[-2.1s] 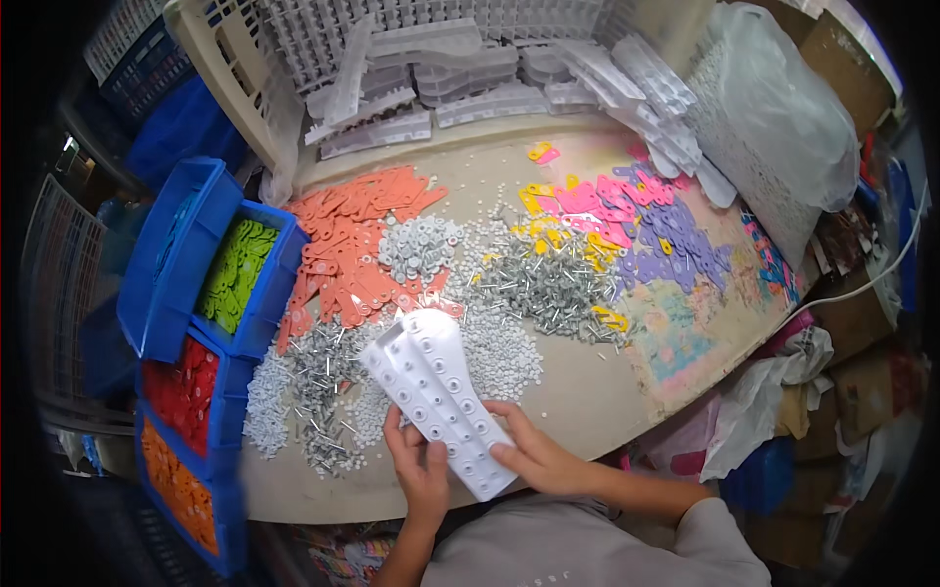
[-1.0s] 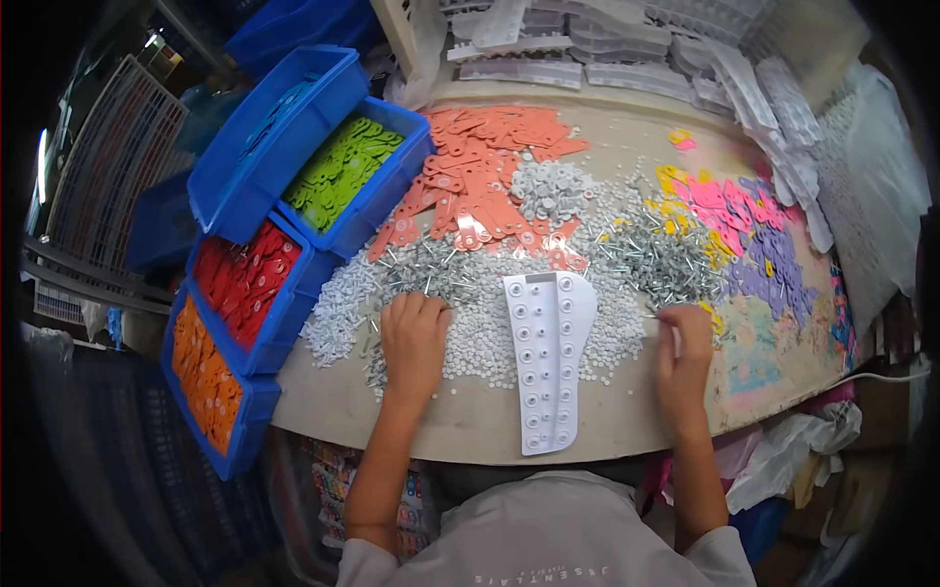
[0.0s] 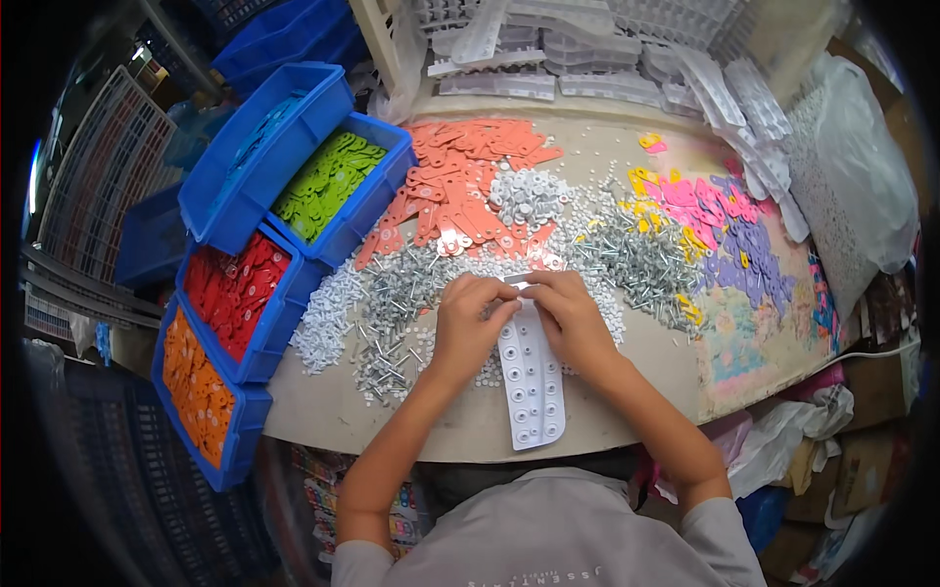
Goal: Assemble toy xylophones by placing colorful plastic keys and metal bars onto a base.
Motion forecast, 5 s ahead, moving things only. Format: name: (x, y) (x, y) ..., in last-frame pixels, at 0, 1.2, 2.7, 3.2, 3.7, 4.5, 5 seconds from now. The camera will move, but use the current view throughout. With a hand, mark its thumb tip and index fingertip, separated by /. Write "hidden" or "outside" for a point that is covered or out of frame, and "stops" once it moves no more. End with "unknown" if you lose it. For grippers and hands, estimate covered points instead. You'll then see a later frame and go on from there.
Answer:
left hand: (512, 307)/(509, 297) (530, 315)/(526, 302) (501, 350)/(494, 344) (530, 352)/(525, 348) (424, 382)/(413, 382) (490, 389)/(492, 375) (530, 392)/(531, 385)
right hand: (541, 307)/(530, 290) (633, 297)/(638, 293) (584, 300)/(591, 300) (615, 287)/(621, 290) (622, 329)/(619, 320) (618, 329)/(620, 318) (651, 313)/(653, 306)

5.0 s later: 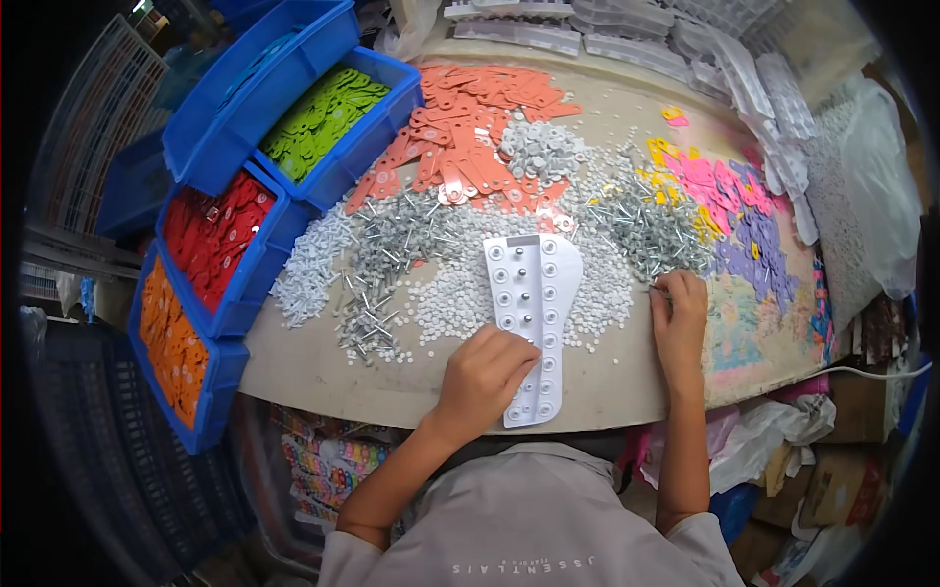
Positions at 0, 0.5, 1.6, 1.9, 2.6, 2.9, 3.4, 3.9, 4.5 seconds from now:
left hand: (529, 361)/(532, 354) (441, 342)/(435, 335) (390, 327)/(383, 321) (392, 323)/(390, 316) (523, 415)/(534, 405) (528, 428)/(532, 410) (511, 354)/(492, 311) (518, 174)/(518, 168) (522, 177)/(523, 171)
right hand: (661, 292)/(664, 284) (613, 346)/(612, 334) (555, 388)/(554, 378) (553, 388)/(553, 378) (550, 390)/(551, 378) (550, 390)/(550, 378) (596, 305)/(596, 296) (573, 180)/(579, 176) (565, 248)/(564, 240)

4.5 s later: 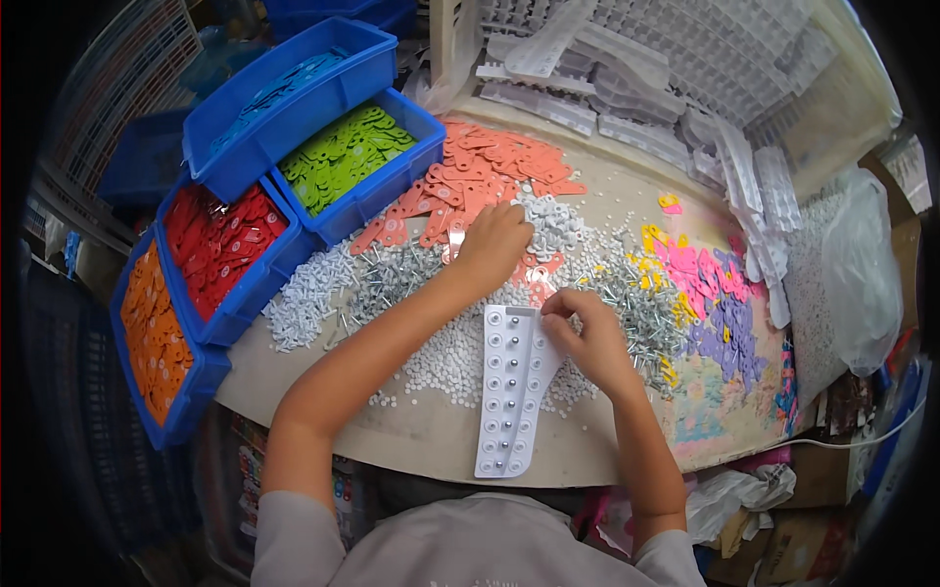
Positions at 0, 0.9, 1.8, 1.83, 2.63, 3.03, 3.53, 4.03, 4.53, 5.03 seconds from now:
left hand: (521, 247)/(523, 241) (495, 318)/(493, 311) (520, 246)/(517, 245) (524, 246)/(522, 244) (523, 263)/(522, 253) (495, 341)/(496, 335) (495, 344)/(489, 338) (535, 256)/(532, 253) (547, 252)/(543, 246) (490, 364)/(493, 356)
right hand: (552, 320)/(552, 312) (547, 324)/(550, 320) (545, 254)/(552, 251) (544, 256)/(551, 252) (566, 272)/(569, 268) (544, 346)/(547, 338) (540, 347)/(543, 342) (571, 282)/(574, 277) (562, 272)/(568, 266) (540, 368)/(541, 360)

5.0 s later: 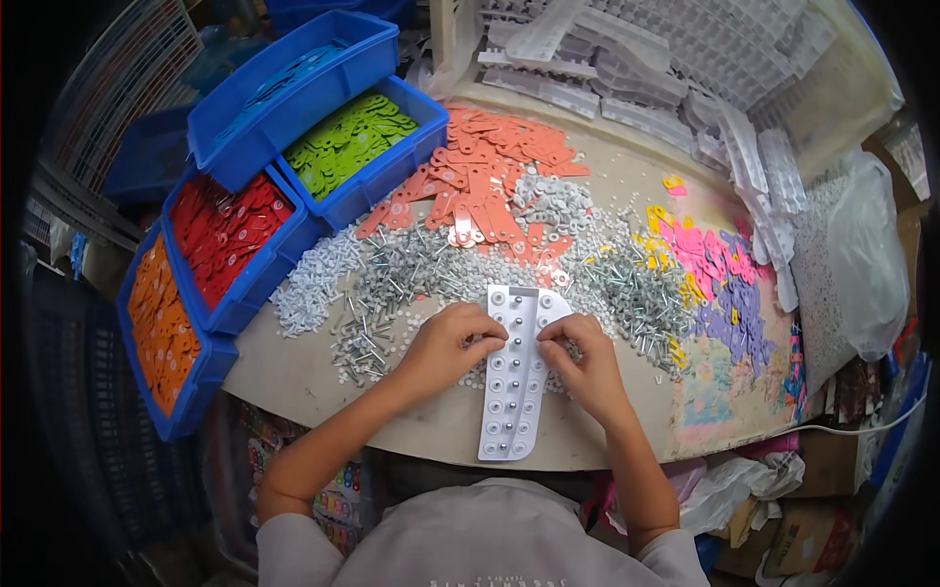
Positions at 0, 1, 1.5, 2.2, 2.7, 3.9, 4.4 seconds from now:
left hand: (495, 346)/(498, 338) (497, 351)/(501, 342) (472, 277)/(479, 271) (527, 221)/(514, 217) (497, 371)/(501, 363) (514, 224)/(515, 218) (522, 222)/(518, 217)
right hand: (545, 349)/(546, 341) (543, 353)/(543, 344) (586, 293)/(587, 287) (557, 238)/(563, 233) (548, 366)/(548, 357) (564, 234)/(562, 224) (560, 240)/(560, 234)

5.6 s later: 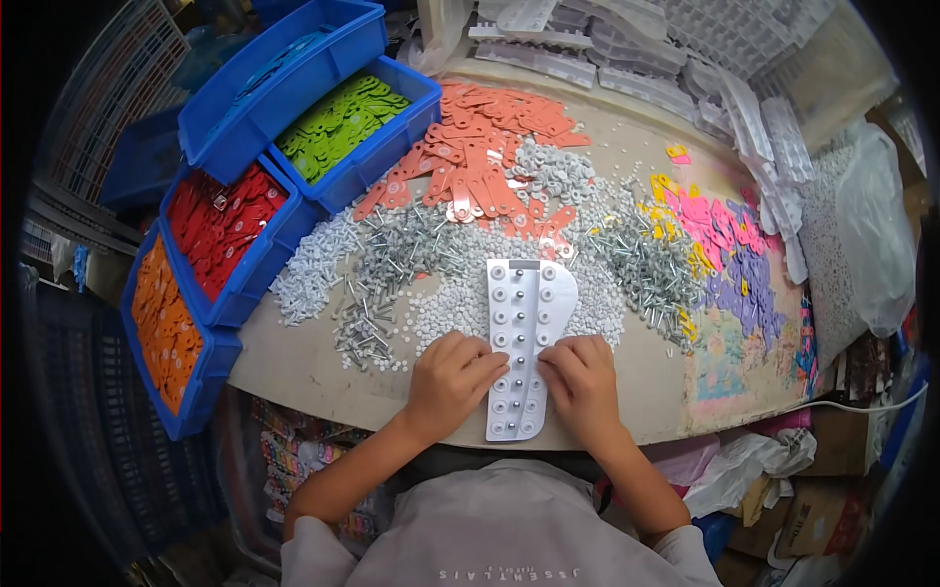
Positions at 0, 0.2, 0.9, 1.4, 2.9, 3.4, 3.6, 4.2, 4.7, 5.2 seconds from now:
left hand: (500, 368)/(500, 357) (498, 369)/(500, 356) (505, 218)/(508, 210) (523, 195)/(521, 194) (501, 396)/(498, 386) (520, 208)/(519, 200) (526, 190)/(526, 186) (526, 241)/(520, 235) (497, 418)/(499, 409) (502, 409)/(498, 403)
right hand: (545, 367)/(548, 359) (544, 369)/(543, 361) (587, 289)/(588, 284) (547, 199)/(548, 194) (541, 387)/(540, 380) (540, 390)/(538, 377) (541, 401)/(536, 378) (557, 205)/(552, 197) (567, 264)/(570, 257) (542, 406)/(545, 402)

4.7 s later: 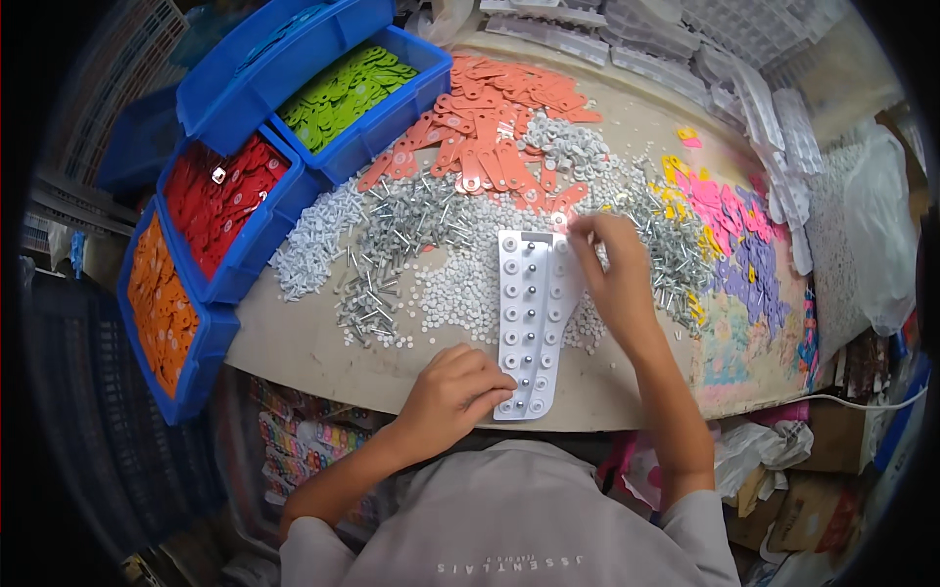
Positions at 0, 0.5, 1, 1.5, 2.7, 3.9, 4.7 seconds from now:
left hand: (504, 397)/(506, 389) (509, 389)/(504, 383) (507, 390)/(507, 379) (461, 301)/(465, 277) (539, 174)/(538, 165) (507, 406)/(505, 401) (413, 359)/(403, 351)
right hand: (578, 241)/(581, 234) (550, 386)/(553, 382) (543, 390)/(543, 381) (560, 384)/(545, 367) (571, 173)/(571, 168) (546, 405)/(540, 399) (455, 302)/(438, 301)

